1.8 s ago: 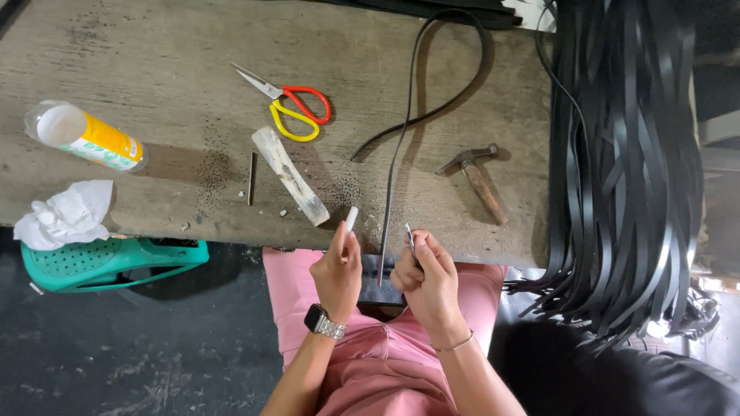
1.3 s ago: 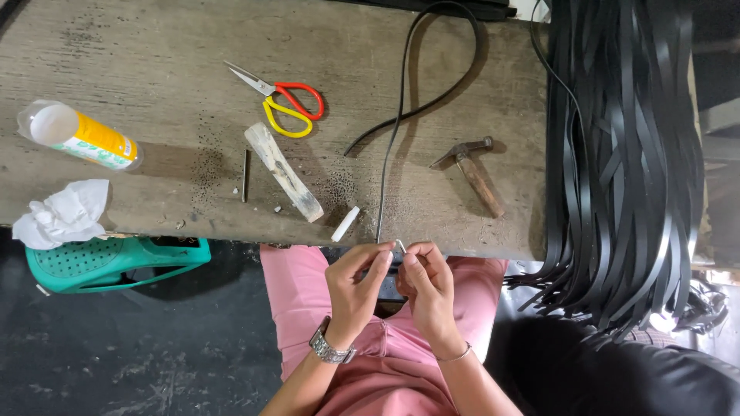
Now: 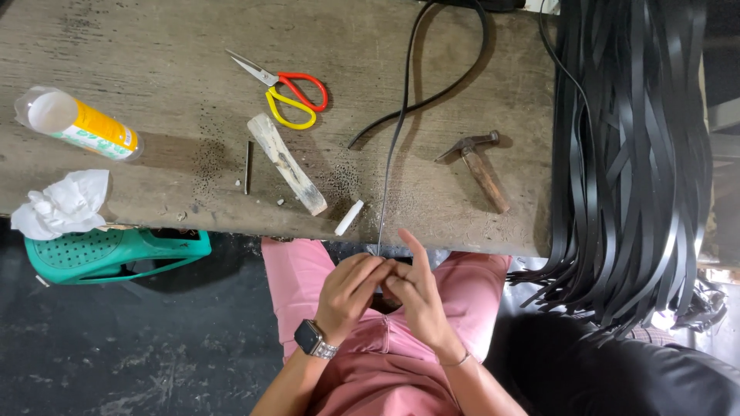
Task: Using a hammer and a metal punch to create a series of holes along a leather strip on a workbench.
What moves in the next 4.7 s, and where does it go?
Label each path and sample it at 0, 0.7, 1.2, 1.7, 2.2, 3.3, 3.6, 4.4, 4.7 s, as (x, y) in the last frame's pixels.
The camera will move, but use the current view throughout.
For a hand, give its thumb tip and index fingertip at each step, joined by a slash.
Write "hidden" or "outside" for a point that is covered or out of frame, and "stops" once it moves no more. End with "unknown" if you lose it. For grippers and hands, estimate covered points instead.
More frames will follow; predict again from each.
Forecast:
thin silver metal punch: (377, 253) (345, 234) (367, 221) (389, 197) (381, 193) (383, 188) (388, 188) (389, 189) (397, 193)
left hand: (389, 273)/(387, 264) (356, 234)/(355, 224) (372, 221)/(378, 217) (391, 199)/(398, 199) (384, 191)/(391, 190) (386, 185)/(395, 188) (392, 188)/(397, 190) (393, 192)/(396, 192) (401, 198)/(403, 198)
right hand: (391, 278)/(397, 231) (388, 246)/(396, 211) (404, 231)/(405, 205) (399, 233)/(407, 196) (398, 248)/(405, 198) (395, 243)/(402, 193) (395, 243)/(404, 194) (394, 246)/(405, 195) (412, 220)/(419, 189)

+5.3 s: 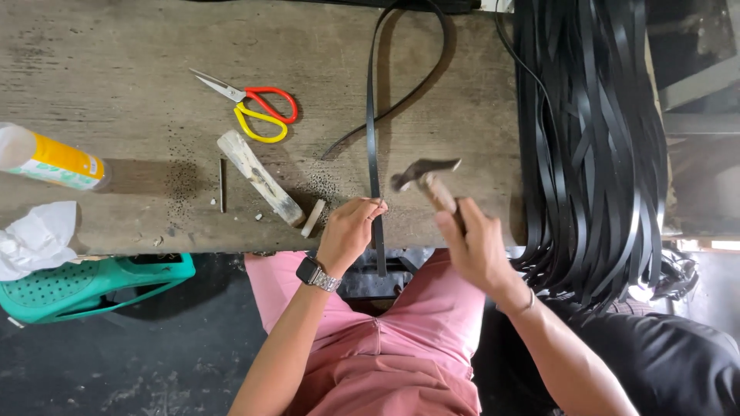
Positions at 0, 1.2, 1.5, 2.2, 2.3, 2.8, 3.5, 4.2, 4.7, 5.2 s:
small wooden-handled hammer: (441, 195) (468, 171) (468, 171) (468, 171) (468, 171) (467, 166) (454, 204) (464, 166) stops
thin silver metal punch: (380, 205) (378, 203) (357, 185) (368, 193) (368, 194) (380, 201) (384, 202) (380, 198) (359, 188) (367, 191)
left hand: (382, 206)/(381, 210) (384, 206)/(382, 209) (361, 185)/(367, 189) (373, 195)/(380, 198) (373, 196)/(380, 199) (378, 202)/(384, 204) (377, 204)/(386, 204) (379, 202)/(382, 207) (364, 189)/(370, 192) (373, 193)/(380, 199)
right hand: (438, 217)/(449, 230) (388, 215)/(385, 189) (374, 231)/(378, 200) (375, 237)/(383, 200) (375, 237)/(383, 200) (468, 184)/(484, 175) (444, 231)/(452, 227) (409, 195)/(415, 175) (375, 232)/(380, 203) (375, 235)/(380, 201)

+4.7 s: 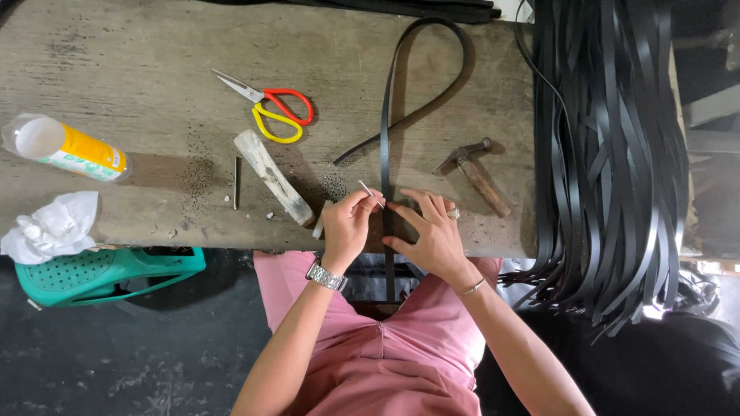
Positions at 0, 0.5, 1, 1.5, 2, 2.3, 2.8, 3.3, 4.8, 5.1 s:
small wooden-handled hammer: (476, 177) (476, 177) (476, 177) (482, 173) (439, 207) (434, 205) (472, 182) stops
thin silver metal punch: (370, 193) (378, 196) (382, 198) (390, 202) (392, 205) (394, 206) (391, 200) (388, 198) (376, 196) (374, 196)
left hand: (375, 193)/(381, 197) (384, 199)/(391, 205) (386, 202)/(390, 206) (384, 207)/(394, 208) (388, 209)/(394, 209) (389, 210)/(396, 210) (386, 208)/(392, 211) (390, 204)/(391, 209) (381, 198)/(387, 202) (378, 196)/(384, 201)
right hand: (385, 238)/(391, 208) (385, 240)/(391, 207) (385, 241)/(393, 208) (477, 185)/(490, 185) (439, 230)/(451, 238) (435, 225)/(451, 237) (427, 211)/(430, 208) (394, 256)/(397, 250) (387, 241)/(392, 210) (390, 248)/(395, 218)

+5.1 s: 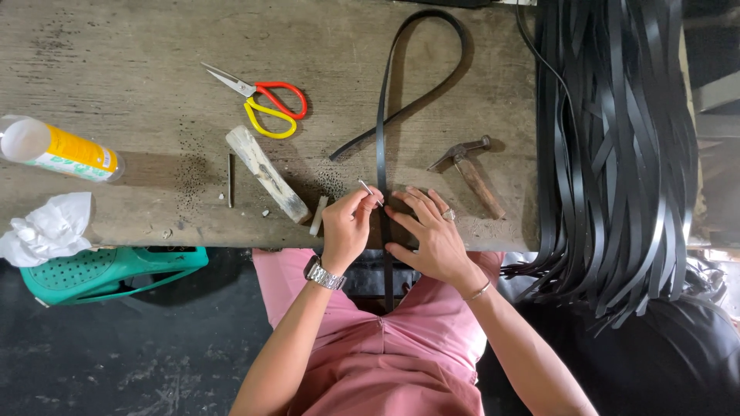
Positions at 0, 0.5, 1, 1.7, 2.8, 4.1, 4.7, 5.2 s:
small wooden-handled hammer: (473, 176) (473, 176) (473, 176) (473, 176) (455, 226) (471, 178) stops
thin silver metal punch: (370, 192) (353, 192) (375, 198) (381, 203) (388, 211) (368, 193) (377, 194) (384, 202)
left hand: (374, 192)/(381, 197) (356, 193)/(365, 194) (382, 201)/(386, 208) (386, 209)/(386, 212) (384, 215)/(390, 214) (373, 195)/(380, 200) (380, 199)/(386, 204) (386, 207)/(389, 209)
right hand: (388, 245)/(392, 214) (384, 248)/(387, 205) (381, 236)/(388, 213) (383, 239)/(390, 214) (443, 241)/(454, 244) (383, 237)/(388, 203) (382, 237)/(389, 204) (423, 208)/(421, 188)

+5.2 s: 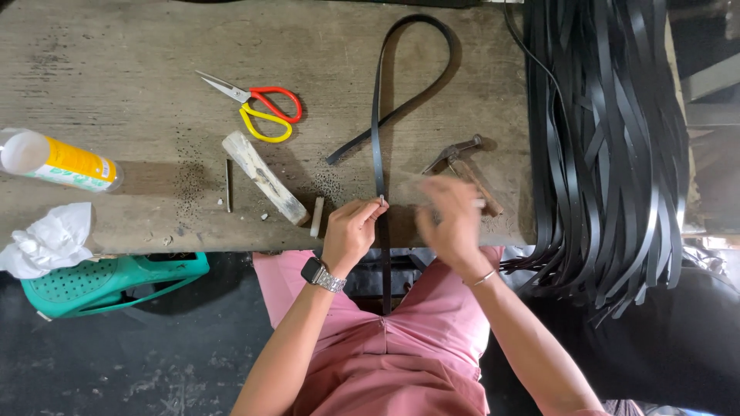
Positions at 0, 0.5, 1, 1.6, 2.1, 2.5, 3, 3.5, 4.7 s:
small wooden-handled hammer: (467, 173) (452, 191) (427, 206) (455, 171) (455, 171) (455, 171) (455, 171) (458, 173) (462, 173)
thin silver metal punch: (382, 201) (385, 204) (387, 204) (385, 201) (365, 191) (373, 193) (374, 195) (383, 201) (386, 204)
left hand: (384, 205)/(387, 207) (385, 208)/(385, 207) (385, 209)/(387, 208) (385, 207)/(388, 208) (369, 193)/(376, 199) (378, 198)/(382, 203) (379, 201)/(383, 205) (383, 206)/(387, 208) (384, 208)/(386, 207)
right hand: (421, 205)/(417, 186) (442, 211)/(455, 216) (434, 223)/(446, 215) (429, 195)/(440, 173) (381, 234)/(385, 208) (382, 237)/(386, 205) (382, 238)/(387, 206) (456, 190)/(472, 179) (459, 189)/(476, 179)

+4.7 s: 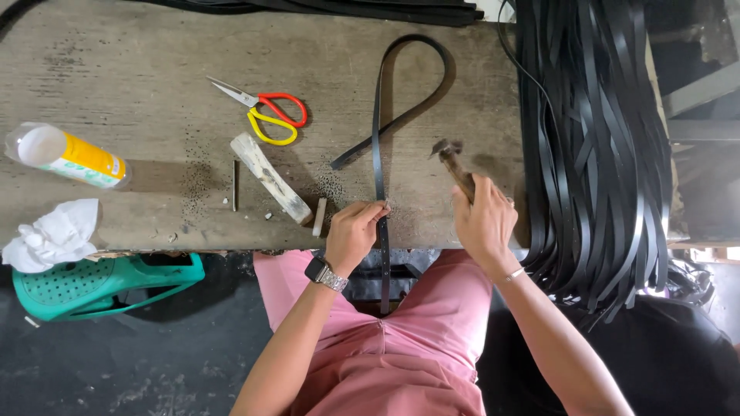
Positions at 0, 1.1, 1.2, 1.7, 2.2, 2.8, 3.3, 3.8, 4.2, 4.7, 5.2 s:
small wooden-handled hammer: (460, 176) (461, 174) (461, 174) (456, 171) (418, 205) (450, 180) (459, 168) stops
thin silver metal punch: (386, 206) (373, 192) (373, 193) (382, 202) (385, 206) (385, 204) (384, 203) (367, 194) (373, 196) (375, 196) (381, 200)
left hand: (385, 210)/(387, 208) (376, 198)/(381, 200) (377, 197)/(381, 201) (381, 205)/(388, 207) (376, 208)/(386, 208) (379, 206)/(385, 207) (382, 206)/(385, 208) (372, 197)/(377, 200) (374, 201)/(381, 202) (376, 202)/(381, 204) (381, 204)/(385, 207)
right hand: (456, 192)/(472, 183) (380, 234)/(385, 205) (380, 234)/(386, 206) (456, 190)/(473, 172) (422, 228)/(434, 224) (449, 196)/(457, 197) (383, 224)/(382, 194) (382, 231)/(383, 203) (382, 232)/(386, 204) (381, 232)/(385, 203) (445, 187)/(462, 168)

